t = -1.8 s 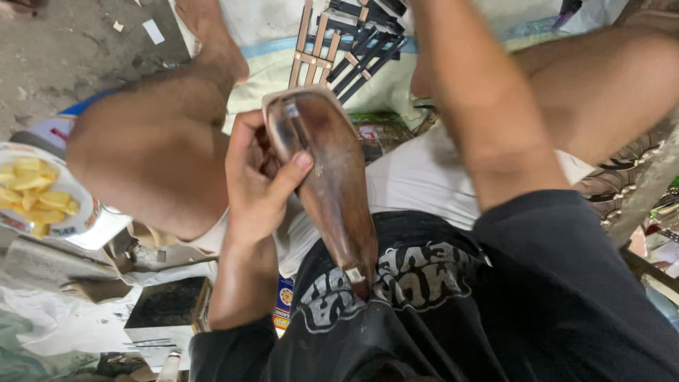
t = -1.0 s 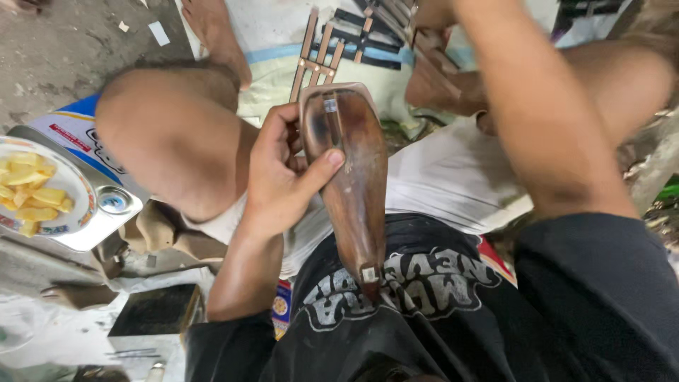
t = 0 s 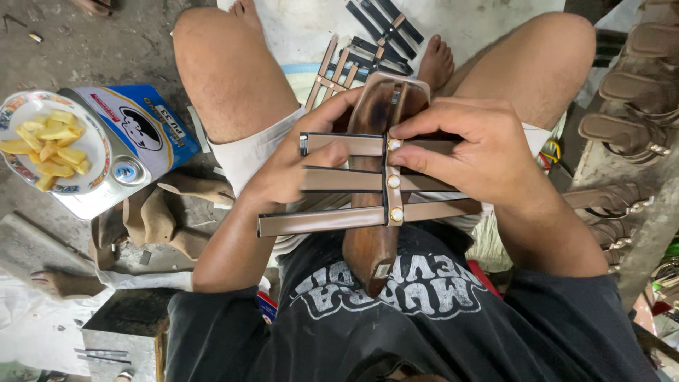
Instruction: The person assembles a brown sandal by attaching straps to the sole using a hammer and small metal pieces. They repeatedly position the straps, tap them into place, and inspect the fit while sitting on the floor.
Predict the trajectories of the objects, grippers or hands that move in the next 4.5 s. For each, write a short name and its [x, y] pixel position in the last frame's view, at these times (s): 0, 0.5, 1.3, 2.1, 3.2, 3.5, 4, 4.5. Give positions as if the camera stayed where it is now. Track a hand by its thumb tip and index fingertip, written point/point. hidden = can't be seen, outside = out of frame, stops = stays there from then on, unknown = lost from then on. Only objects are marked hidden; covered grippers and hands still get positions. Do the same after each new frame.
dark wooden shoe last: [377, 180] [373, 177] [391, 191] [375, 196] [358, 193] [358, 186] [348, 155] [337, 183]
brown sandal sole: [393, 79] [385, 85] [401, 103] [396, 104] [355, 122] [357, 104] [343, 65] [358, 115]
tan studded sandal strap upper: [390, 183] [383, 191] [417, 202] [395, 213] [358, 223] [365, 211] [369, 167] [320, 193]
left hand: [355, 147]/[371, 92] [357, 143]/[372, 106] [350, 136]/[357, 140] [344, 146]/[354, 133] [348, 187]/[371, 146] [340, 173]/[350, 109] [323, 235]/[336, 157] [299, 216]/[327, 196]
right hand: [401, 159]/[401, 132] [426, 159]/[433, 150] [461, 157]/[466, 149] [443, 170]/[454, 162] [423, 156]/[421, 138] [412, 168]/[402, 156] [473, 173]/[461, 183] [398, 216]/[395, 210]

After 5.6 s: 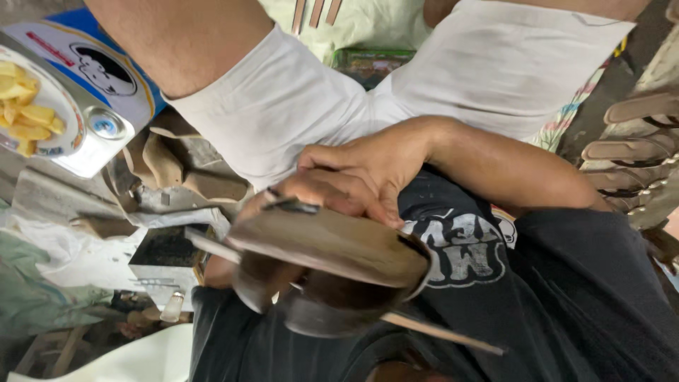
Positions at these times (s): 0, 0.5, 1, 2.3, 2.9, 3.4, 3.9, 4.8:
dark wooden shoe last: [324, 297] [439, 150] [493, 162] [355, 102] [364, 147] [429, 138] [453, 210] outside
brown sandal sole: [329, 244] [441, 12] [467, 120] outside [420, 82] [403, 88] [462, 144] [376, 11]
tan studded sandal strap upper: [350, 308] [473, 126] [533, 146] [338, 112] [341, 178] [457, 115] [478, 189] outside
left hand: [315, 211]/[354, 173] [399, 192]/[396, 117] [388, 177]/[397, 180] [277, 89]/[346, 72] [303, 116]/[367, 121] [372, 118]/[382, 112] [434, 175]/[443, 123] [251, 67]/outside
right hand: [397, 241]/[301, 182] outside outside [457, 123]/[460, 103] [374, 150]/outside outside outside/[557, 84] [406, 45]/[412, 28]

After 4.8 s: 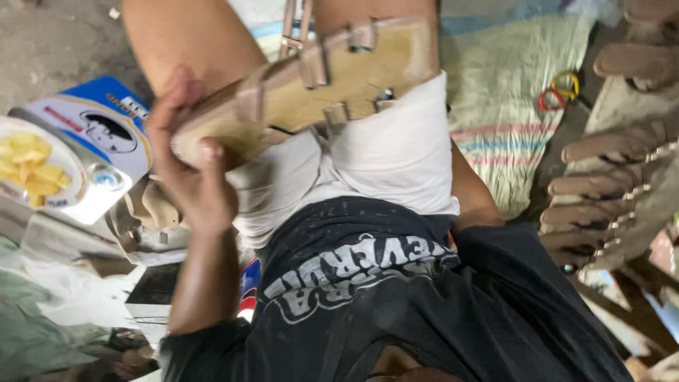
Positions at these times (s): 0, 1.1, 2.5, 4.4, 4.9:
dark wooden shoe last: [286, 74] [268, 24] [280, 10] [255, 78] [255, 78]
brown sandal sole: [313, 90] [306, 48] [300, 49] [308, 99] [308, 99]
tan studded sandal strap upper: [308, 66] [317, 23] [321, 13] [314, 74] [314, 74]
cobbler's hammer: hidden [355, 97] [543, 58] [545, 110] [506, 64]
left hand: [213, 139]/[178, 90] [216, 56]/[199, 36] [202, 52]/[194, 34] unknown
right hand: [376, 93]/[381, 79] [362, 131]/[349, 125] [497, 108]/[546, 36] [520, 102]/[563, 45] [490, 22]/[535, 3]

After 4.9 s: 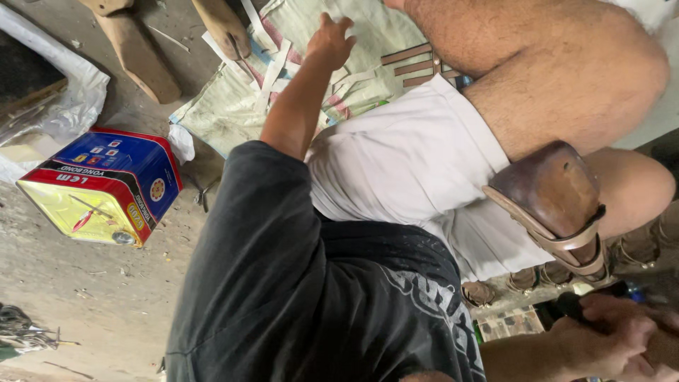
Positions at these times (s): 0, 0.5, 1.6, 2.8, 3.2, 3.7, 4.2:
dark wooden shoe last: [552, 202] [552, 202] [585, 213] [558, 195] [577, 220] [609, 265] [567, 165]
brown sandal sole: [536, 228] [536, 228] [555, 219] [532, 206] [541, 217] [573, 212] [513, 154]
tan studded sandal strap upper: [578, 242] [578, 242] [595, 247] [572, 227] [583, 231] [608, 255] [597, 149]
cobbler's hammer: [605, 324] [619, 329] [566, 292] [537, 288] [536, 265] hidden hidden
white strip: hidden hidden [530, 221] [534, 220] [561, 242] hidden hidden
left hand: [358, 31]/outside [399, 72]/[371, 35] [539, 211]/[567, 167] [516, 194]/[536, 151] [498, 233]/[591, 240] [623, 291]/outside [580, 83]/[649, 110]
right hand: [640, 320]/[635, 314] [573, 297]/[618, 291] [543, 258]/[555, 265] [525, 297]/[515, 281] [531, 261]/[527, 246] [456, 170]/[453, 169] [487, 252]/[580, 249]

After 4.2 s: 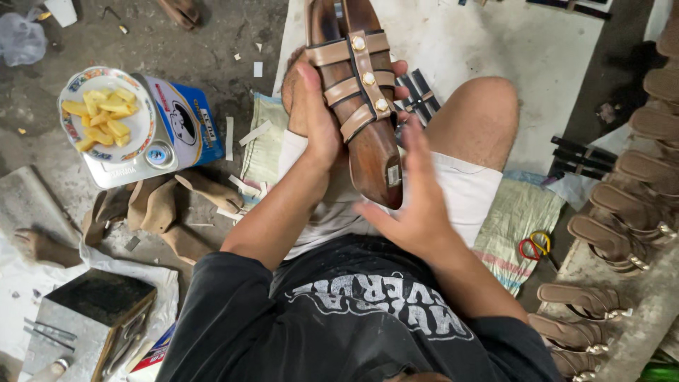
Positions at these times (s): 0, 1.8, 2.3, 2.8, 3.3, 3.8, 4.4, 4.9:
dark wooden shoe last: [361, 101] [382, 226] [382, 226] [365, 208] [400, 152] [394, 210] [371, 202] [355, 181]
brown sandal sole: hidden hidden hidden [323, 65] [361, 114] [391, 145] [386, 119] [363, 108]
black-backed sandal strap upper: hidden hidden hidden hidden [426, 108] [426, 108] [426, 108] [400, 124]
left hand: [289, 63]/[377, 45] [400, 174]/[410, 155] [404, 169]/[415, 149] [310, 79]/[350, 64] [349, 134]/[398, 132] [367, 166]/[422, 192] [369, 169]/[365, 148] [352, 147]/[345, 131]

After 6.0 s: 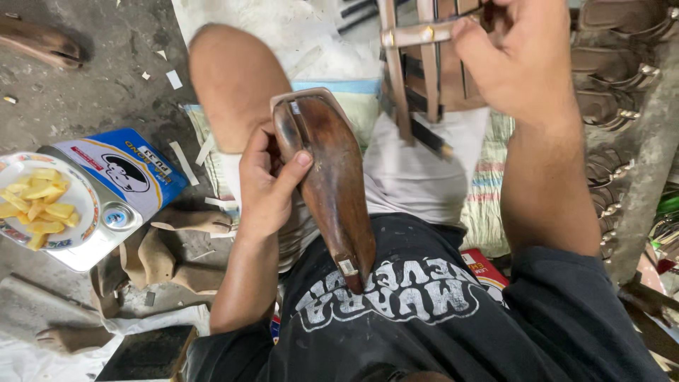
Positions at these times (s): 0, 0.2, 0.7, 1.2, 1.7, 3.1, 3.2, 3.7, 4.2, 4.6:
dark wooden shoe last: [331, 186] [330, 190] [331, 193] [372, 185] [374, 186] [404, 189] [406, 188] [383, 195] [361, 207] [357, 210]
brown sandal sole: [302, 93] [303, 96] [298, 103] [373, 88] [374, 87] [401, 101] [402, 98] [385, 103] [353, 137] [350, 143]
tan studded sandal strap upper: [424, 37] [427, 53] [594, 73] [399, 189] [395, 179] [433, 199] [435, 198] [406, 210] [360, 242] [353, 248]
black-backed sandal strap upper: [419, 111] [372, 98] [358, 100] [281, 32] stops
left hand: [308, 153]/[296, 133] [305, 157]/[294, 134] [306, 163]/[294, 136] [369, 167]/[360, 106] [329, 174]/[358, 105] [352, 142]/[364, 140] [354, 141]/[366, 140] [347, 166]/[350, 149] [348, 207]/[362, 160] [344, 214]/[357, 171]
right hand: [461, 28]/[462, 14] [475, 48]/[504, 7] [601, 87]/[665, 36] [413, 173]/[401, 139] [384, 162]/[394, 129] [455, 153]/[458, 155] [457, 151]/[460, 152] [429, 164]/[445, 166] [420, 191]/[425, 180] [419, 176]/[413, 169]

